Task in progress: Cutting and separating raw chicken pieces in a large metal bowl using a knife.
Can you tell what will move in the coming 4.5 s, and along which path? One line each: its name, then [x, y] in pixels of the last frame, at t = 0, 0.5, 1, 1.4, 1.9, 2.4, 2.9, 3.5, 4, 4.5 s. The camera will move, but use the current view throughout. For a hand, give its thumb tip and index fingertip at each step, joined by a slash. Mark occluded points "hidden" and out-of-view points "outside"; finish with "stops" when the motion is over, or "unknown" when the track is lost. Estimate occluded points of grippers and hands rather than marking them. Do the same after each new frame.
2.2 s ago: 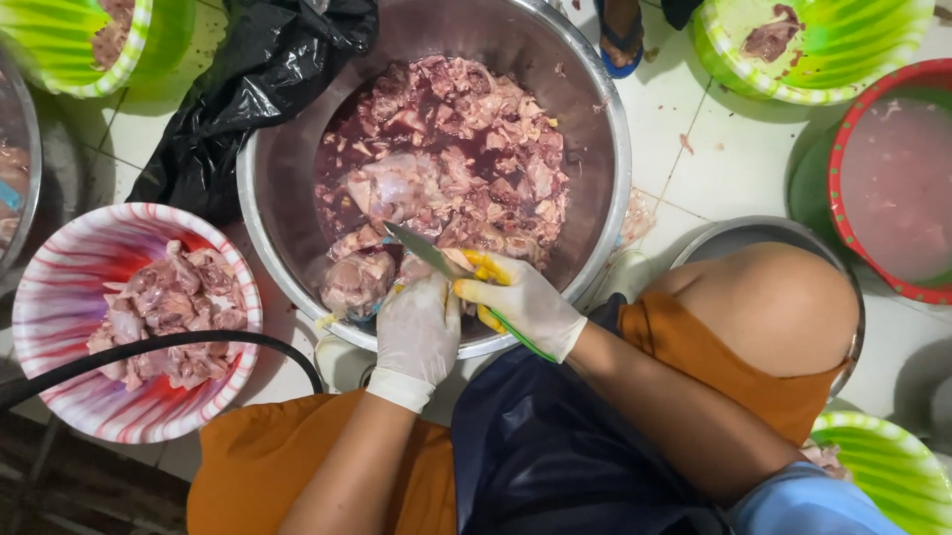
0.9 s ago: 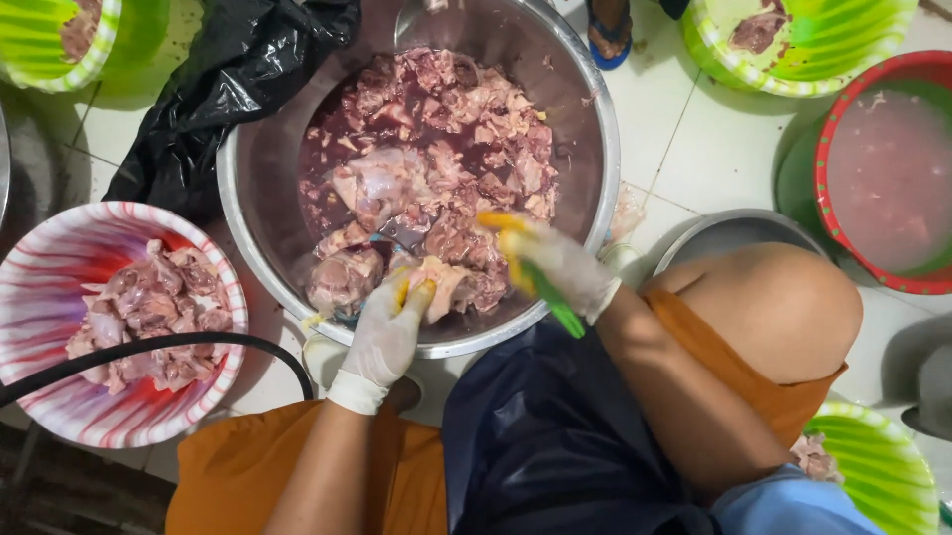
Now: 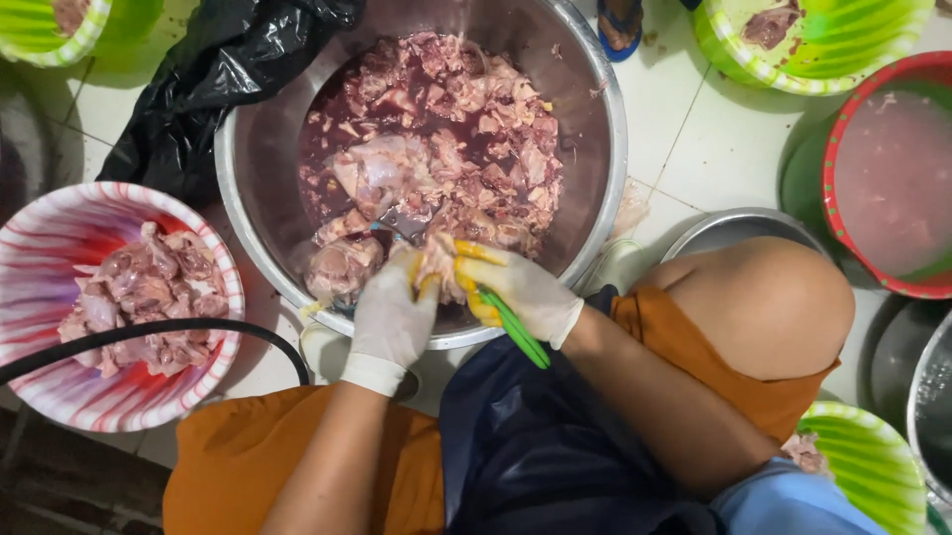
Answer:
green-handled knife: [476, 293] [438, 332] [454, 327] [456, 343] [421, 345] [475, 336] [414, 342] [466, 337] [475, 323] [419, 342]
small raw chicken piece: [440, 265] [381, 322] [419, 347] [420, 343] [406, 348] [415, 344] [409, 347] [418, 344] [422, 342] [413, 349]
left hand: [438, 280]/[429, 264] [389, 318]/[371, 314] [421, 345]/[402, 347] [427, 340]/[412, 344] [418, 348]/[408, 349] [414, 342]/[402, 344] [418, 345]/[408, 346] stops
right hand: [458, 263]/[444, 255] [414, 311]/[406, 309] [454, 326]/[445, 309] [455, 347]/[435, 340] [420, 349]/[411, 341] [488, 340]/[472, 335] [416, 349]/[409, 336] [472, 344]/[453, 339] [483, 329]/[474, 330] [423, 355]/[417, 344]

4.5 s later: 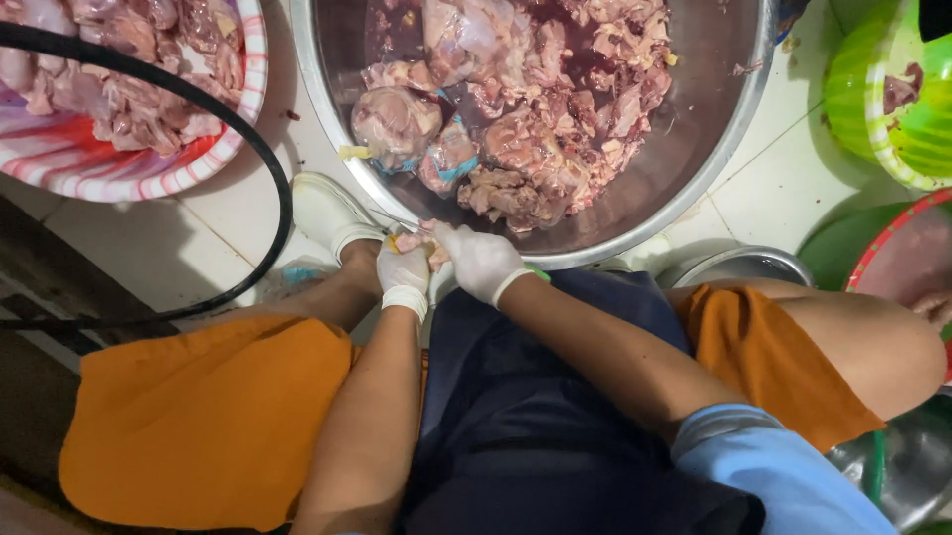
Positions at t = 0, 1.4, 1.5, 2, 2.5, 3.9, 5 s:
green-handled knife: [448, 239] [559, 210] [563, 204] [642, 180] [668, 213] [676, 187] [703, 217]
small raw chicken piece: [419, 242] [542, 210] [550, 207] [592, 229] [576, 189] [602, 170] [574, 172]
left hand: [431, 244]/[418, 240] [566, 226]/[551, 207] [574, 227]/[561, 208] [603, 226]/[585, 216] [593, 203]/[577, 173] [597, 207]/[597, 159] [567, 175]/[563, 150]
right hand: [447, 254]/[446, 240] [557, 209]/[546, 189] [566, 199]/[557, 182] [636, 174]/[642, 166] [675, 195]/[653, 207] [679, 177]/[658, 156] [711, 178]/[696, 135]

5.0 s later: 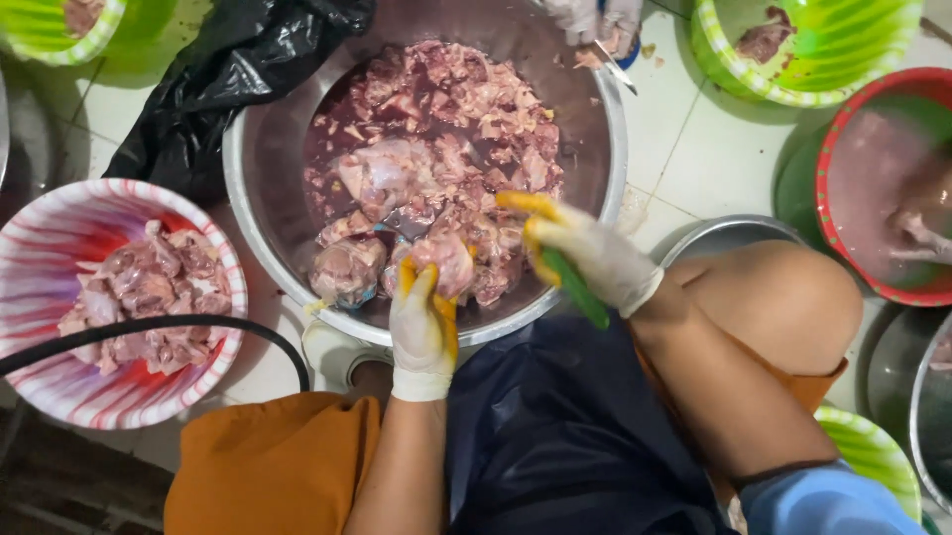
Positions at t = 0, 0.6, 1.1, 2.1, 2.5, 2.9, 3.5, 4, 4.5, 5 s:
green-handled knife: [544, 254] [492, 282] [477, 280] [482, 271] [517, 212] [513, 220] [473, 271] [506, 276] [532, 237] [519, 289]
small raw chicken piece: [440, 263] [436, 252] [437, 266] [439, 268] [456, 268] [444, 265] [442, 264] [446, 253] [425, 255] [474, 269]
left hand: [436, 267]/[423, 252] [444, 257]/[414, 228] [456, 261]/[442, 239] [452, 261]/[439, 237] [474, 270]/[465, 256] [452, 270]/[438, 242] [451, 258]/[440, 237] [459, 254]/[454, 236] [434, 253]/[427, 228] [460, 258]/[470, 257]
right hand: [529, 226]/[507, 199] [490, 281]/[472, 251] [473, 290]/[464, 239] [467, 283]/[467, 245] [505, 223]/[511, 186] [514, 233]/[519, 195] [472, 280]/[466, 243] [489, 259]/[478, 241] [530, 225]/[519, 212] [497, 284]/[476, 258]

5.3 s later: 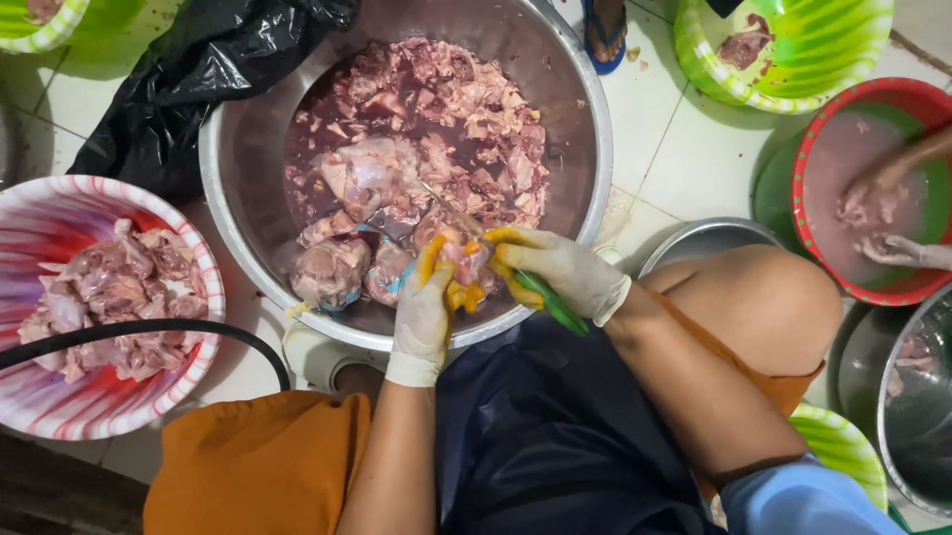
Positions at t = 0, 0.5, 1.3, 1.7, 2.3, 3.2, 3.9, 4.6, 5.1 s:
green-handled knife: [506, 262] [517, 239] [606, 225] [805, 119] [627, 209] [599, 224] [533, 241] [461, 275] [490, 254]
small raw chicken piece: [463, 257] [459, 244] [556, 195] [751, 104] hidden hidden hidden hidden hidden
large raw chicken piece with skin: hidden hidden hidden hidden hidden [466, 280] [438, 258] [414, 234] [425, 245]
left hand: [452, 264]/[446, 236] [449, 253]/[445, 235] [470, 267]/[470, 253] [465, 261]/[472, 247] [415, 260]/[411, 253] [474, 299]/[469, 281] [424, 273]/[403, 248] [399, 256]/[382, 227] [421, 255]/[418, 230]
right hand: [500, 254]/[486, 248] [512, 227]/[495, 227] [580, 217]/[560, 197] [745, 125]/[753, 90] [630, 213]/[604, 197] [586, 238]/[593, 224] [525, 248]/[508, 232] [443, 285]/[422, 215] [462, 242]/[437, 222]

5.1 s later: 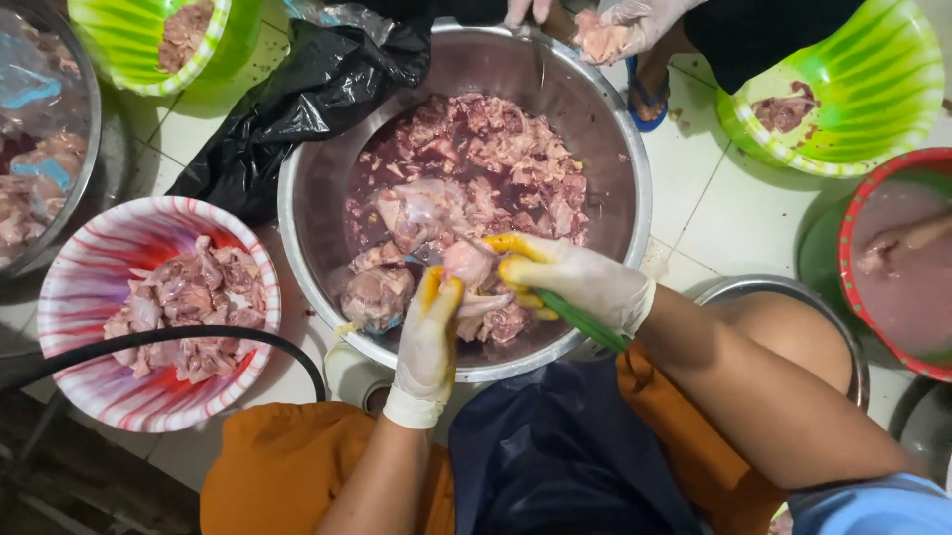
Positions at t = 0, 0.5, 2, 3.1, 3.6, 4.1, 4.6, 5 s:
green-handled knife: [528, 287] [546, 280] [520, 279] [531, 270] [528, 262] [520, 269] [520, 300] [530, 303]
large raw chicken piece with skin: [470, 275] [457, 279] [456, 259] [485, 268] [487, 265] [479, 273] [483, 288] [481, 288]
left hand: [466, 284]/[464, 261] [451, 288]/[449, 269] [427, 266]/[409, 246] [479, 285]/[474, 256] [497, 297]/[472, 238] [457, 272]/[471, 274] [464, 285]/[462, 270] [475, 296]/[473, 279]
right hand: [504, 274]/[483, 255] [511, 258]/[487, 231] [513, 271]/[496, 260] [515, 263]/[521, 266] [520, 258]/[531, 263] [517, 274]/[523, 275] [502, 289]/[503, 289] [505, 290]/[498, 277]

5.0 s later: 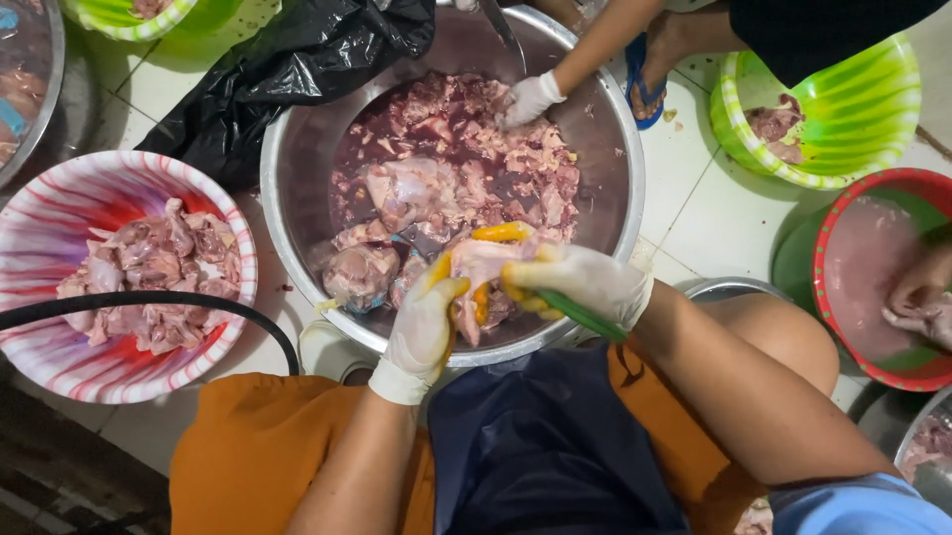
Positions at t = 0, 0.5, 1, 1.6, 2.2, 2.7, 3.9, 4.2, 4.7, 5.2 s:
green-handled knife: [530, 288] [520, 297] [504, 287] [533, 252] [530, 285] [523, 262] [497, 278] [522, 271] [503, 278] [496, 270]
large raw chicken piece with skin: [479, 270] [480, 270] [479, 268] [478, 255] [441, 237] [417, 239] [421, 250] [423, 248] [420, 254] [423, 258]
left hand: [471, 279]/[469, 261] [463, 282]/[468, 278] [467, 279]/[463, 259] [458, 279]/[448, 250] [422, 232]/[428, 200] [422, 243]/[405, 197] [457, 247]/[437, 228] [462, 246]/[443, 227] [461, 254]/[430, 227] [464, 258]/[425, 231]
right hand: [505, 274]/[498, 260] [501, 283]/[488, 261] [490, 283]/[482, 249] [514, 233]/[517, 241] [507, 265]/[482, 221] [507, 240]/[483, 191] [485, 275]/[466, 229] [497, 251]/[474, 216] [487, 271]/[467, 224] [487, 270]/[470, 227]

